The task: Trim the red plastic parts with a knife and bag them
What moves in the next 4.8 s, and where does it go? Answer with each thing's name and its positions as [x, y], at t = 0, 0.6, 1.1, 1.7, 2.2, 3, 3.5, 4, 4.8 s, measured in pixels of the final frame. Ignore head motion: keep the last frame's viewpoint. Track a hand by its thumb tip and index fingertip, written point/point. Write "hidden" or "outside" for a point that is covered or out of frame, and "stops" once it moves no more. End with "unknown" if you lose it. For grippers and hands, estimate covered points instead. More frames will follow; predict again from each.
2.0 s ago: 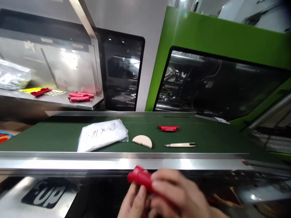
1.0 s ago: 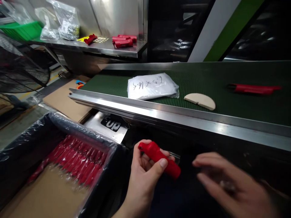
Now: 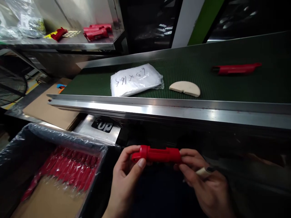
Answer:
red plastic part: [157, 155] [162, 156] [169, 179] [163, 200] [162, 199] [155, 184] [149, 171] [159, 190] [165, 191]
cream-handled knife: [202, 173] [210, 164] [203, 158] [183, 172] [179, 170] [166, 195] [171, 215] [202, 174] [211, 177]
left hand: [146, 156]/[140, 149] [141, 155]/[144, 151] [178, 174]/[172, 156] [163, 171]/[169, 171] [158, 170]/[169, 173] [153, 156]/[159, 155] [147, 143]/[152, 144] [174, 178]/[163, 167] [184, 184]/[167, 170]
right hand: [182, 167]/[179, 162] [190, 158]/[185, 152] [182, 152]/[176, 142] [196, 173]/[180, 161] [193, 176]/[179, 166] [186, 196]/[168, 187] [188, 213]/[170, 206] [197, 177]/[179, 165] [204, 182]/[187, 168]

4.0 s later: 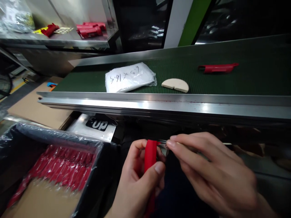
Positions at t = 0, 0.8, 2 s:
red plastic part: [151, 170] [155, 169] [155, 177]
cream-handled knife: [182, 144] [186, 147] [171, 154]
left hand: [163, 158]/[155, 151] [171, 161]/[158, 154] [162, 162]/[172, 164]
right hand: [183, 156]/[167, 146] [188, 160]/[174, 148] [189, 162]/[175, 153]

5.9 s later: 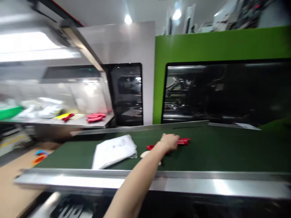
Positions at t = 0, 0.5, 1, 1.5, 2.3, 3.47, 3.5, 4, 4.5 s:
red plastic part: [181, 142] [161, 179] outside outside outside outside outside outside outside

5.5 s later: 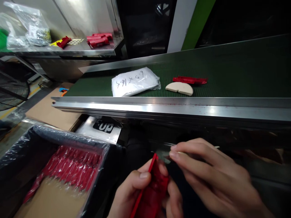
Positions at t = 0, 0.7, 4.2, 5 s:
red plastic part: [151, 189] [154, 193] [119, 150] [151, 148]
cream-handled knife: [169, 156] [198, 147] [224, 87] [224, 87]
small clear plastic bag: hidden hidden [144, 89] [157, 157]
left hand: [149, 169]/[166, 174] [152, 171]/[171, 186] [131, 142]/[127, 133] [149, 155]/[143, 137]
right hand: [188, 165]/[171, 158] [184, 168]/[169, 165] [139, 94]/[144, 98] [163, 148]/[159, 150]

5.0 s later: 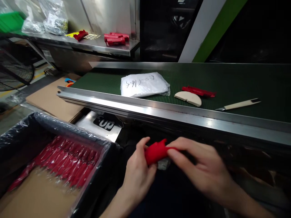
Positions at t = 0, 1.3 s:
small clear plastic bag: [163, 162] [149, 141]
left hand: [152, 158]/[148, 140] [152, 156]/[155, 158]
right hand: [174, 154]/[169, 155] [178, 162]/[175, 158]

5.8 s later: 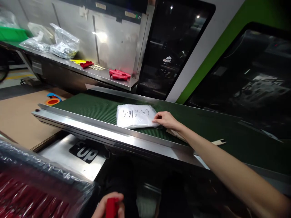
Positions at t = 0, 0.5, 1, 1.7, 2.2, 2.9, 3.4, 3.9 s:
red plastic part: hidden hidden [156, 204] outside outside [170, 196] [169, 201] [165, 197]
small clear plastic bag: [157, 123] [163, 134] [166, 193] [176, 192] [167, 204] [158, 189] [156, 194] [148, 186]
right hand: [151, 120]/[154, 120] [160, 126]/[159, 127] [162, 183]/[160, 186] [174, 205]/[180, 214] outside/[172, 211] outside/[190, 208] outside outside

